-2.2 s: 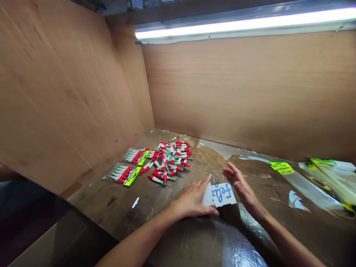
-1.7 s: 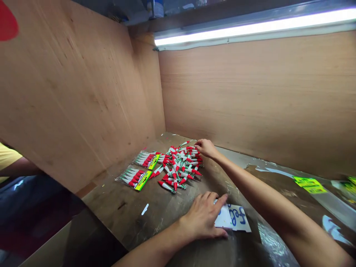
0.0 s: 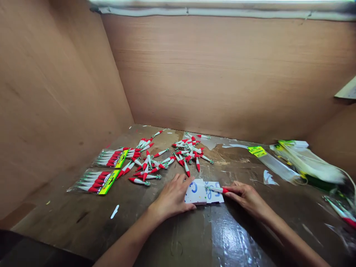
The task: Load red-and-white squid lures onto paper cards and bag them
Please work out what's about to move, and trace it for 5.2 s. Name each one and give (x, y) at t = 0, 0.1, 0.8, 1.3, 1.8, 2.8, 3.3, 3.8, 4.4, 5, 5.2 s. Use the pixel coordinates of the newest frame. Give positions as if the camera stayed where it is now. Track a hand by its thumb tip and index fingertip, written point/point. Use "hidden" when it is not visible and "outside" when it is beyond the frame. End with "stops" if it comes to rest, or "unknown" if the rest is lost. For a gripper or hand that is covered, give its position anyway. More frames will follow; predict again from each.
white card sleeve with blue lettering: (204, 192) (204, 192) (206, 196) (206, 196) (206, 196) (211, 194) (211, 196) (212, 197) stops
red-and-white squid lure: (217, 189) (217, 187) hidden hidden (216, 206) stops
red-and-white squid lure: hidden hidden hidden hidden (192, 137) (218, 186) (213, 197) (216, 201) stops
red-and-white squid lure: hidden hidden hidden hidden hidden hidden hidden (196, 150) (226, 183) (216, 193) (217, 196)
left hand: (194, 210)/(195, 179) (194, 210)/(196, 179) (211, 203)/(206, 171) (177, 170)/(196, 157) (183, 162)/(184, 153) (202, 210)/(202, 181) (203, 211)/(206, 182) (203, 215)/(205, 183) (204, 211)/(206, 181) stops
right hand: (228, 194)/(221, 190) (227, 191)/(221, 187) (219, 216)/(209, 179) (185, 202)/(177, 184) (191, 141)/(189, 148) (232, 184)/(227, 181) (218, 199)/(215, 200) (200, 152)/(198, 151) (237, 187)/(235, 186) (219, 192)/(216, 192) (212, 155)/(209, 154)

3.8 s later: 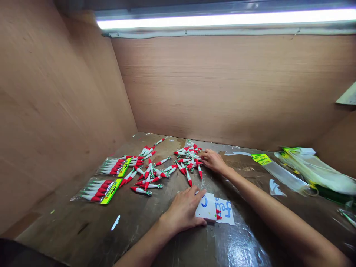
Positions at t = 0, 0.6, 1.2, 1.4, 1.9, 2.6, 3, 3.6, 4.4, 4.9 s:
white card sleeve with blue lettering: (214, 208) (214, 206) (214, 208) (215, 208) (215, 209) (215, 206) (216, 207) (217, 208) (221, 206) (222, 209)
red-and-white squid lure: (198, 157) (230, 193) (219, 204) (220, 207) stops
red-and-white squid lure: hidden hidden hidden (207, 161) (219, 159) (218, 202) stops
red-and-white squid lure: hidden (209, 167) (209, 167) (209, 167) (209, 167) (209, 167) (207, 164) (230, 183) (224, 196) (224, 198)
left hand: (205, 228)/(207, 193) (206, 223)/(208, 190) (208, 225)/(209, 193) (207, 226)/(208, 192) (207, 227)/(208, 193) (209, 224)/(209, 192) (208, 225)/(209, 192) (209, 226)/(209, 192) (212, 223)/(214, 191) (213, 225)/(215, 194)
right hand: (202, 160)/(199, 159) (240, 197)/(238, 196) (221, 202)/(218, 202) (213, 163)/(211, 162) (221, 158)/(219, 153) (221, 203)/(217, 202) (208, 164)/(207, 161) (236, 181)/(235, 178) (224, 198)/(224, 197) (222, 199)/(221, 200)

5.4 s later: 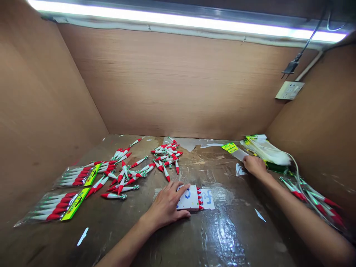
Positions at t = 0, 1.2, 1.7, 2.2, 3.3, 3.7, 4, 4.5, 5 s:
white card sleeve with blue lettering: (195, 199) (191, 201) (210, 198) (229, 212) (225, 224) (234, 234) (227, 222) (217, 225) (209, 222)
clear plastic bag with yellow header: (238, 153) (158, 195) (162, 206) (186, 199) (184, 211) (184, 208) (186, 202) (178, 207) (180, 211)
left hand: (188, 215)/(190, 185) (164, 178)/(163, 181) (175, 193)/(173, 190) (181, 199)/(185, 194) (209, 233)/(205, 219) (202, 226)/(204, 225) (203, 226)/(202, 229) (203, 223)/(204, 225) (206, 227)/(208, 228)
right hand: (244, 160)/(246, 162) (194, 214)/(177, 187) (219, 216)/(219, 210) (248, 230)/(239, 201) (240, 241)/(229, 212) (253, 252)/(239, 219) (247, 239)/(233, 211) (233, 246)/(226, 212) (225, 244)/(218, 208)

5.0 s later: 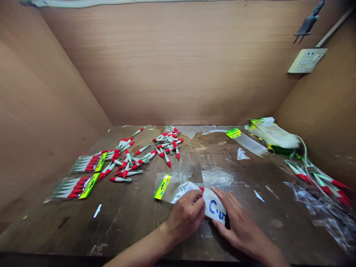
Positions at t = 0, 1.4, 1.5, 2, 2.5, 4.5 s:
white card sleeve with blue lettering: (205, 202) (153, 149) (149, 145) (185, 169) (221, 152) (226, 152)
clear plastic bag with yellow header: (178, 192) (167, 159) (166, 156) (189, 197) (193, 198) (202, 200)
right hand: (219, 220)/(214, 190) (232, 191)/(242, 170) (231, 191)/(240, 170) (206, 166)/(204, 152) (223, 140)/(231, 133) unknown

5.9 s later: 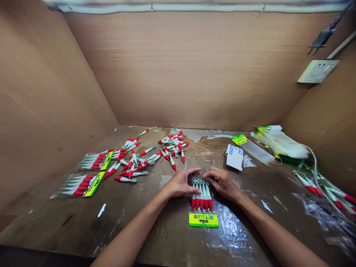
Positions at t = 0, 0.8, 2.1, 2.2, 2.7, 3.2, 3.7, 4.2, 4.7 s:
white card sleeve with blue lettering: (235, 157) (235, 157) (225, 157) (222, 159) (192, 177) (189, 174) (197, 177) (196, 180) (198, 181)
red-and-white squid lure: hidden hidden hidden hidden (180, 144) (196, 135) (218, 175) (211, 183) (203, 190)
red-and-white squid lure: hidden hidden hidden hidden hidden (187, 140) (212, 156) (212, 156) (213, 148)
left hand: (200, 192)/(200, 170) (195, 211)/(200, 183) (121, 229)/(117, 199) (121, 229)/(117, 199) (187, 192)/(184, 168) (181, 189)/(183, 164) (187, 193)/(189, 167) stops
right hand: (207, 178)/(205, 179) (221, 194)/(206, 189) (231, 157)/(228, 158) (228, 157)/(226, 159) (183, 144)/(185, 146) (194, 137)/(195, 139) (224, 175)/(222, 175) (208, 185)/(206, 186) (212, 152)/(209, 145)

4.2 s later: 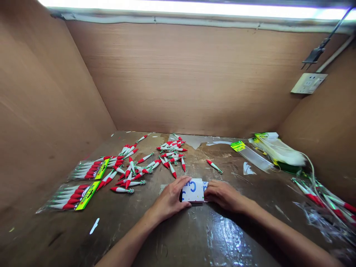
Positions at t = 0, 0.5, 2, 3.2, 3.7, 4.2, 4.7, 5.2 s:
red-and-white squid lure: (212, 193) (205, 202) stops
red-and-white squid lure: (214, 165) (214, 156) (205, 197) stops
red-and-white squid lure: (183, 163) (183, 163) (182, 164) (210, 186) (204, 193) stops
red-and-white squid lure: hidden hidden hidden (182, 164) (182, 164) (188, 151) (216, 186) (204, 186)
right hand: (209, 195)/(208, 196) (212, 160)/(209, 153) (187, 160)/(188, 159) (218, 188)/(216, 186) (201, 174)/(203, 178) (189, 154)/(188, 159) (224, 187)/(222, 187) (204, 185)/(203, 187)

